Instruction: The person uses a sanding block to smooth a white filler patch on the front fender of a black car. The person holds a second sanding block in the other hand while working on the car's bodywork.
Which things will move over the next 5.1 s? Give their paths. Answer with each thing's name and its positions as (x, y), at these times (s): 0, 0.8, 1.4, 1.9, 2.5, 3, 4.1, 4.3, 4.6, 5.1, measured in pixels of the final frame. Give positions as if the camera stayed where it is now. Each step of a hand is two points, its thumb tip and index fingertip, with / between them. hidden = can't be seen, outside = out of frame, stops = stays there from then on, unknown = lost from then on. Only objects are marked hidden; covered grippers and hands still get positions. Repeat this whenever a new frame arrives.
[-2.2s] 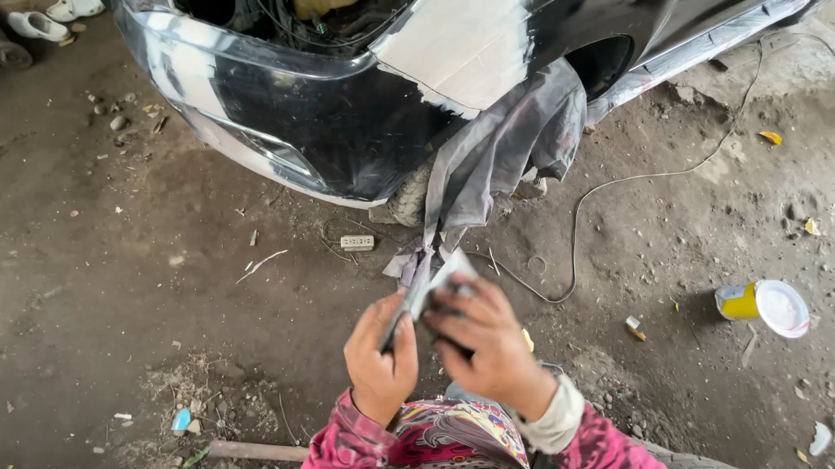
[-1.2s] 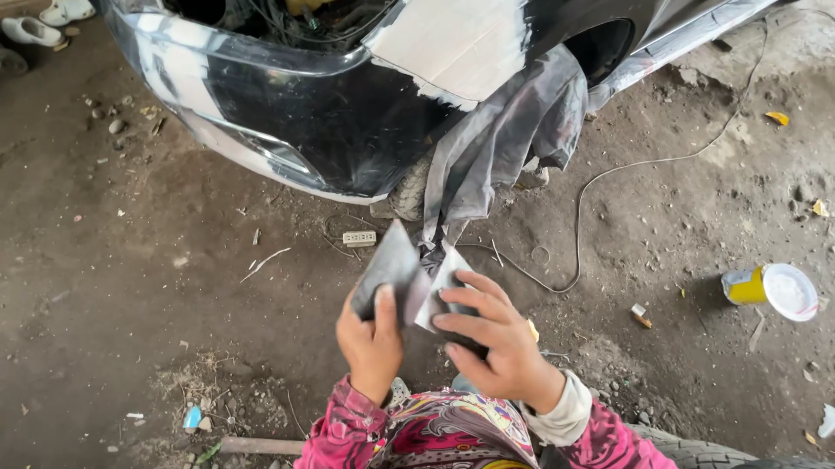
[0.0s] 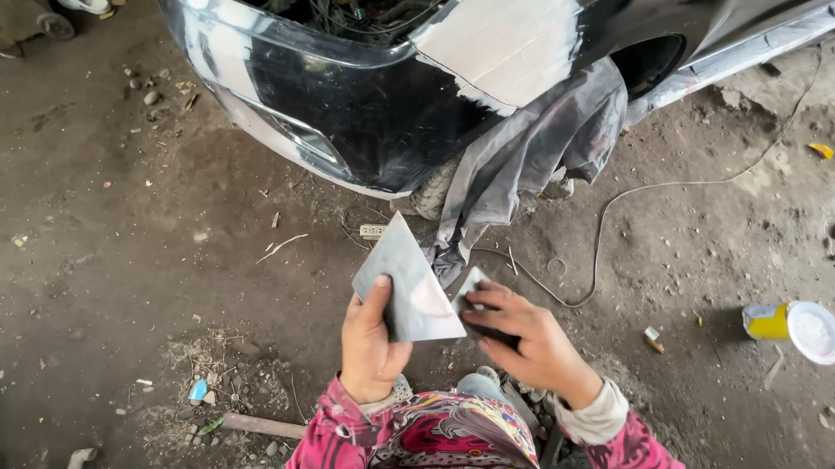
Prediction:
metal spreader plate with pink filler blob: (404, 284) (407, 277) (396, 220) (405, 144) outside outside outside outside outside outside
grey metal spreader blade: (480, 306) (466, 332) (440, 299) (522, 176) (478, 51) outside outside outside outside (531, 21)
left hand: (379, 281)/(384, 268) (387, 280)/(392, 266) (369, 219)/(373, 201) (383, 142)/(390, 132) outside outside outside outside outside outside
right hand: (484, 343)/(470, 314) (467, 351)/(450, 330) (452, 320)/(434, 293) (519, 200)/(526, 170) (470, 89)/(467, 53) outside outside outside (512, 0)/outside (511, 46)/(507, 24)

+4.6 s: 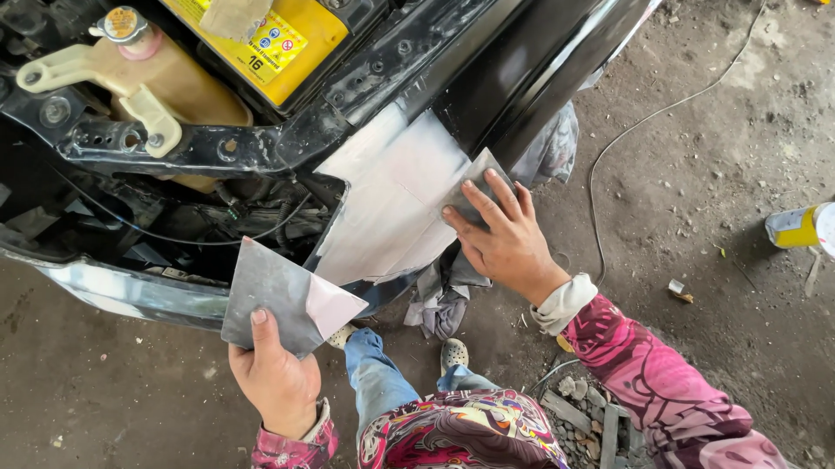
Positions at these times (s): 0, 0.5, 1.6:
metal spreader plate with pink filler blob: (284, 298) (285, 326) (304, 271)
grey metal spreader blade: (478, 193) (491, 218) (508, 289)
left hand: (259, 311)/(255, 289) (255, 341)/(250, 313) (294, 286)/(264, 246)
right hand: (462, 234)/(446, 215) (479, 251)/(464, 236) (537, 301)/(520, 266)

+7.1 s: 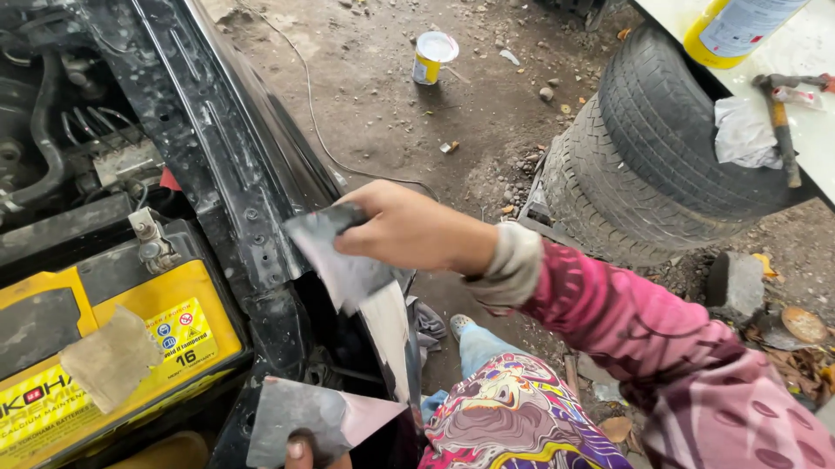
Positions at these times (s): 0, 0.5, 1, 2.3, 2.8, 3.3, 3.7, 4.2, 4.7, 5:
metal spreader plate with pink filler blob: hidden (316, 368) (307, 443) (460, 454) (466, 447) (473, 438) (486, 360) (509, 393) (505, 406) (501, 400)
grey metal spreader blade: (339, 255) (404, 318) (420, 311) (389, 267) (382, 273) (400, 270) (517, 291) (367, 243) (391, 248) (398, 244)
right hand: (345, 238)/(344, 234) (457, 341)/(408, 338) (454, 342)/(430, 348) (418, 292)/(390, 298) (418, 298)/(393, 307) (427, 287)/(408, 298) (541, 276)/(510, 295) (407, 266)/(382, 272) (423, 266)/(401, 275) (424, 260)/(410, 269)

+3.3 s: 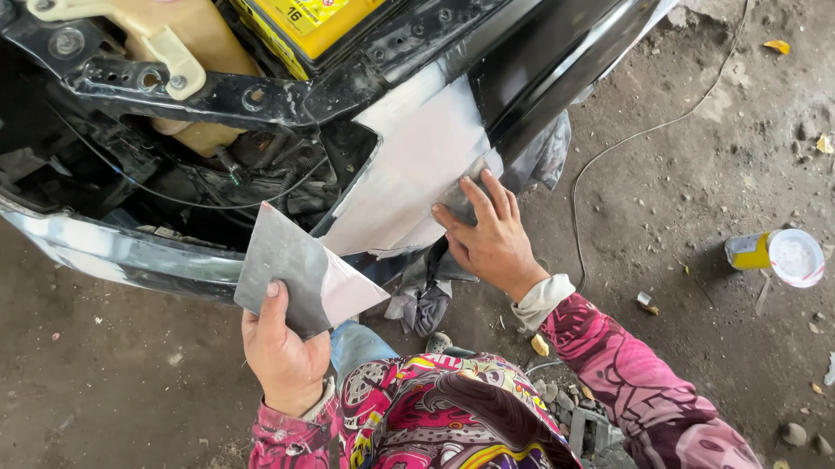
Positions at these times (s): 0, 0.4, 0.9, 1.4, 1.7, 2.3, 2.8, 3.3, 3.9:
metal spreader plate with pink filler blob: (303, 274) (378, 286) (343, 301) (332, 301) (338, 299) (399, 309) (295, 311) (265, 304) (275, 291)
grey metal spreader blade: (463, 198) (449, 302) (470, 120) (483, 179) (495, 201) (469, 315) (424, 285) (408, 171) (409, 156)
left hand: (273, 285)/(272, 261) (355, 296)/(347, 270) (316, 313)/(308, 284) (309, 313)/(300, 283) (316, 311)/(308, 282) (382, 315)/(380, 289) (296, 323)/(265, 273) (248, 324)/(242, 298) (259, 307)/(255, 286)
right hand: (452, 233)/(435, 211) (471, 331)/(443, 293) (456, 176)/(441, 139) (471, 220)/(455, 194) (484, 235)/(471, 217) (487, 359)/(459, 322) (432, 328)/(406, 304) (402, 223)/(372, 196) (401, 209)/(381, 182)

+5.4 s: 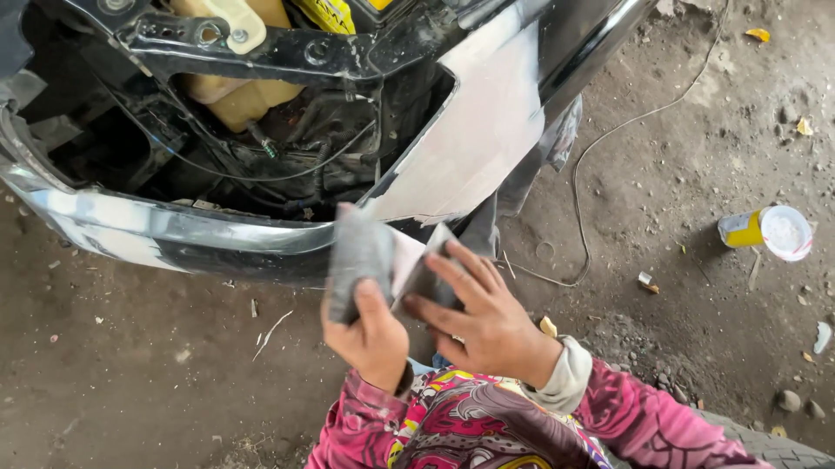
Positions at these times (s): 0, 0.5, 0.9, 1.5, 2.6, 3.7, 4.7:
metal spreader plate with pink filler blob: (368, 263) (311, 285) (307, 286) (296, 288) (333, 273) (302, 297) (184, 312)
grey metal spreader blade: (428, 270) (436, 154) (459, 164) (453, 153) (491, 185) (443, 166) (406, 175)
left hand: (363, 275)/(354, 244) (301, 303)/(281, 276) (297, 305)/(288, 283) (286, 300)/(273, 259) (323, 285)/(309, 252) (292, 310)/(279, 286) (165, 328)/(164, 303)
right hand: (445, 323)/(419, 296) (429, 210)/(401, 179) (447, 214)/(425, 185) (438, 202)/(416, 174) (480, 227)/(466, 200) (432, 219)/(409, 190) (399, 216)/(373, 189)

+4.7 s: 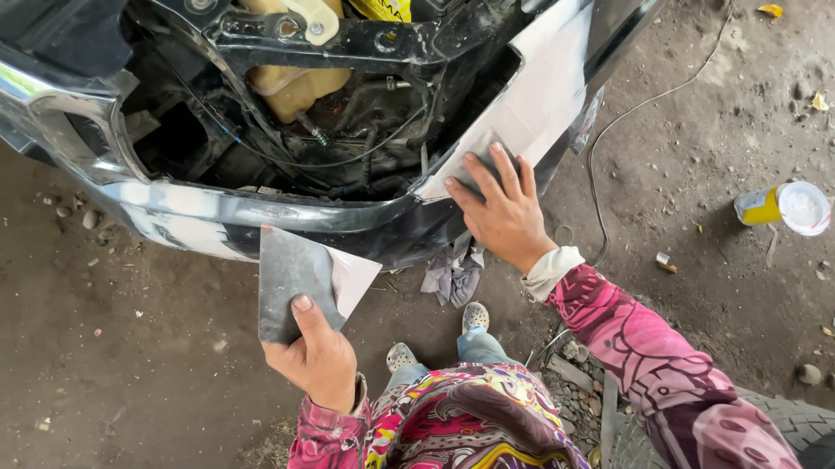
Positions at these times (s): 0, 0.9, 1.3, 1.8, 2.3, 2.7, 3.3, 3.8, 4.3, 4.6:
metal spreader plate with pink filler blob: (309, 281) (319, 261) (427, 252) (388, 253) (343, 265) (333, 275) (336, 271) (348, 267) (372, 273) (402, 272)
grey metal spreader blade: (480, 169) (518, 172) (497, 268) (462, 273) (486, 168) (517, 193) (507, 185) (479, 179) (494, 233) (494, 281)
left hand: (299, 294)/(290, 274) (308, 269)/(303, 246) (404, 256)/(400, 236) (383, 264)/(376, 240) (329, 282)/(324, 264) (322, 287)/(319, 270) (326, 285)/(323, 268) (336, 275)/(337, 262) (361, 275)/(361, 262) (399, 288)/(389, 263)
right hand: (469, 206)/(451, 181) (504, 208)/(489, 185) (517, 302)/(491, 259) (471, 318)/(450, 295) (470, 209)/(451, 183) (499, 229)/(486, 202) (490, 222)/(475, 195) (464, 213)/(447, 191) (493, 262)/(483, 228) (494, 321)/(477, 283)

